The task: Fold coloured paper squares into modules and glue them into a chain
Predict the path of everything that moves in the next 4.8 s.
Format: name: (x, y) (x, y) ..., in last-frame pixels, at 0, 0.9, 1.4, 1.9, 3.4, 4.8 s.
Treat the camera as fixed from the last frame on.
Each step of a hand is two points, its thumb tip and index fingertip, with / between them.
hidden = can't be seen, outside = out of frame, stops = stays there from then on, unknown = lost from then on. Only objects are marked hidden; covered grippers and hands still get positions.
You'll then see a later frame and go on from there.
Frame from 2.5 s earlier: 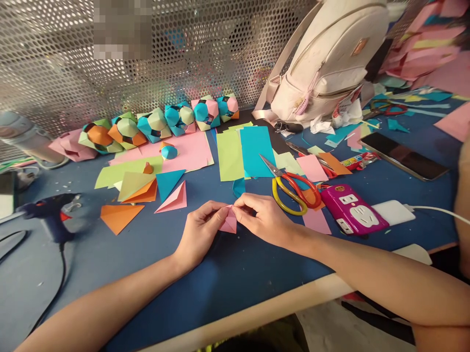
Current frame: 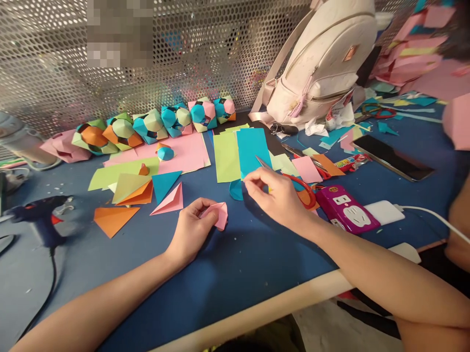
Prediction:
small pink folded paper module: (220, 215) (217, 206) (209, 200) (214, 197) (215, 204) (221, 202)
small blue folded paper module: (236, 190) (229, 204) (228, 203) (225, 203) (220, 210) (226, 207)
left hand: (220, 210)/(221, 210) (218, 198)/(215, 199) (206, 195)/(207, 191) (213, 200)/(215, 193) (220, 205)/(214, 198) (228, 213)/(225, 201)
right hand: (249, 184)/(246, 191) (231, 190)/(229, 187) (234, 198)/(228, 193) (229, 193)/(232, 195) (223, 208)/(228, 208) (229, 203)/(233, 208)

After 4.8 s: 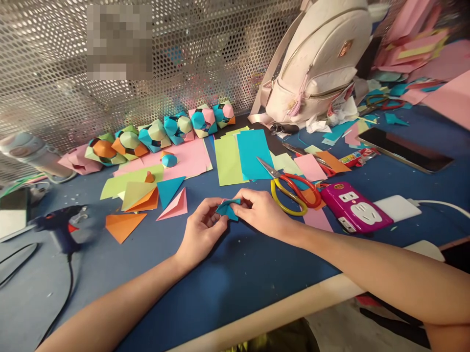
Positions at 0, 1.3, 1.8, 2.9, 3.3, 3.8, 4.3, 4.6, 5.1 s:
small pink folded paper module: (222, 204) hidden (236, 214) hidden hidden hidden (223, 214) stops
small blue folded paper module: (228, 209) (226, 208) (228, 211) (223, 218) (225, 218) (219, 213) (224, 224) (227, 223) (230, 221)
left hand: (230, 215)/(227, 204) (227, 209)/(229, 202) (228, 214)/(232, 203) (227, 215)/(221, 214) (227, 216)/(223, 215) (219, 213)/(212, 212) (227, 218)/(222, 219) (227, 214)/(219, 219) (228, 214)/(222, 219)
right hand: (230, 206)/(235, 210) (232, 204)/(235, 209) (232, 203)/(236, 209) (227, 212)/(230, 217) (226, 213)/(228, 217) (225, 216)/(234, 221) (231, 212)/(232, 218) (227, 210)/(236, 218) (231, 212)/(240, 221)

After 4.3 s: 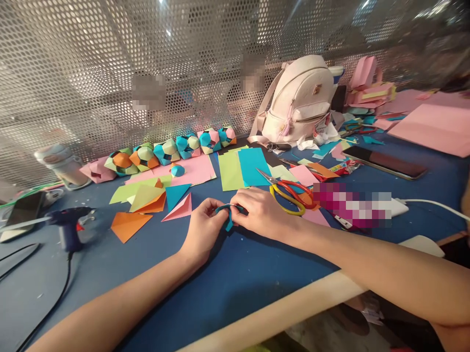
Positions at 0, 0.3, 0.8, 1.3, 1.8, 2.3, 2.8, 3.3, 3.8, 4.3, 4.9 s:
small pink folded paper module: (227, 207) (226, 203) (225, 206) (230, 224) (236, 224) (239, 223) (231, 215) (230, 214) (229, 216) (227, 213) (235, 212)
right hand: (234, 206)/(235, 213) (231, 204)/(239, 212) (234, 207)/(242, 214) (234, 207)/(241, 214) (233, 207)/(233, 206) (235, 206)/(229, 202) (234, 206)/(233, 202) (234, 205)/(233, 201) (232, 211)/(232, 210) (233, 210)/(235, 210) (268, 155)/(269, 155)

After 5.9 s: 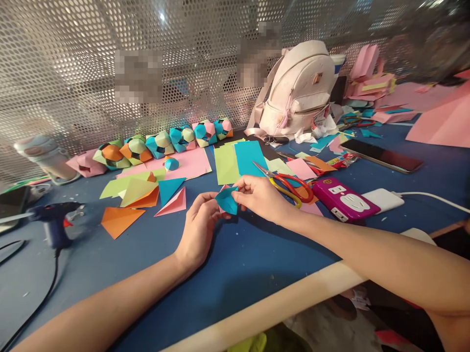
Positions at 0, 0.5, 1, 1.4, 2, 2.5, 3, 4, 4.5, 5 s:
small pink folded paper module: (225, 189) (212, 195) (211, 195) (214, 196) (218, 199) (222, 200) (225, 195) (215, 187) outside outside
small blue folded paper module: (228, 200) (218, 204) (218, 204) (220, 204) (218, 204) (228, 212) (230, 206) (217, 199) outside outside
left hand: (220, 201)/(223, 199) (222, 198)/(213, 204) (219, 197)/(216, 195) (218, 198)/(217, 200) (221, 199)/(217, 201) (233, 205)/(227, 207) (226, 202)/(232, 198) (216, 198)/(213, 198) outside outside
right hand: (233, 196)/(234, 196) (224, 203)/(236, 212) (224, 209)/(235, 222) (225, 206)/(231, 219) (222, 213)/(231, 222) (231, 204)/(232, 207) (233, 199)/(234, 201) (218, 196)/(224, 196) (91, 230)/(87, 221) (40, 236)/(59, 220)

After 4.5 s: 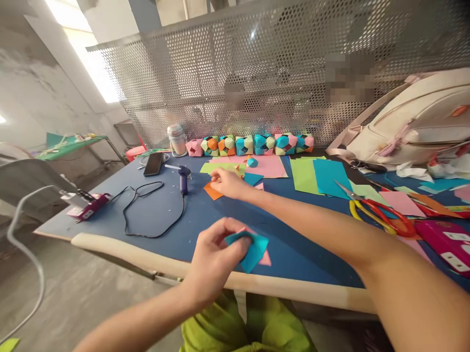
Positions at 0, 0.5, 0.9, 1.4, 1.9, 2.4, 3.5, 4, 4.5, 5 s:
small pink folded paper module: (263, 256) (187, 291) (193, 261) (215, 208) (239, 199) (244, 202) (247, 209) stops
small blue folded paper module: (250, 249) (175, 289) (180, 258) (206, 205) (232, 200) (237, 201) (241, 206) stops
dark blue hot glue gun: (184, 172) (185, 169) (207, 171) (259, 205) (264, 211) (263, 205) (265, 211) stops
left hand: (250, 236)/(248, 238) (178, 274)/(175, 278) (184, 247)/(178, 249) (211, 201)/(207, 204) (237, 197)/(235, 197) (239, 200)/(237, 200) (241, 206)/(239, 205) stops
right hand: (213, 185)/(212, 179) (178, 179)/(185, 174) (200, 183)/(200, 183) (249, 222)/(244, 217) (263, 217)/(262, 216) (263, 212)/(263, 214) (268, 216)/(268, 217) (267, 217)/(269, 219) stops

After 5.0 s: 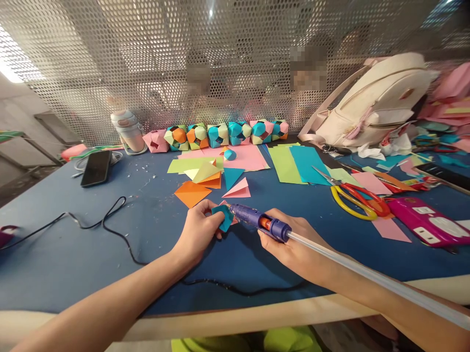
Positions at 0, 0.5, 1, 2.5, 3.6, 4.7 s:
small pink folded paper module: (234, 220) (233, 218) (225, 214) (253, 250) (243, 256) (256, 235)
small blue folded paper module: (225, 217) (224, 216) (214, 213) (249, 249) (251, 252) (248, 237)
dark blue hot glue gun: (261, 221) (262, 220) (278, 198) (296, 196) stops
left hand: (224, 216)/(220, 217) (223, 216)/(220, 215) (220, 211)/(213, 211) (246, 231)/(244, 239) (250, 232)/(245, 241) (243, 233)/(240, 240)
right hand: (263, 228)/(268, 235) (266, 228)/(271, 235) (276, 208)/(277, 207) (250, 234)/(251, 235) (259, 236)/(253, 245) (255, 240)/(253, 235)

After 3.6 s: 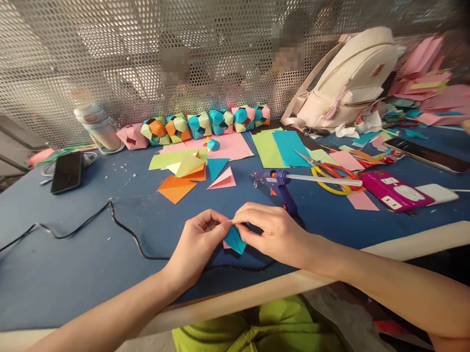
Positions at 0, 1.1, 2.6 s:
small pink folded paper module: (227, 244) (239, 223) (237, 223)
small blue folded paper module: (235, 240) (231, 226) (229, 223)
left hand: (233, 220)/(229, 229) (226, 222)/(224, 229) (229, 211)/(227, 213)
right hand: (242, 223)/(236, 233) (238, 227)/(235, 222) (268, 195)/(272, 193)

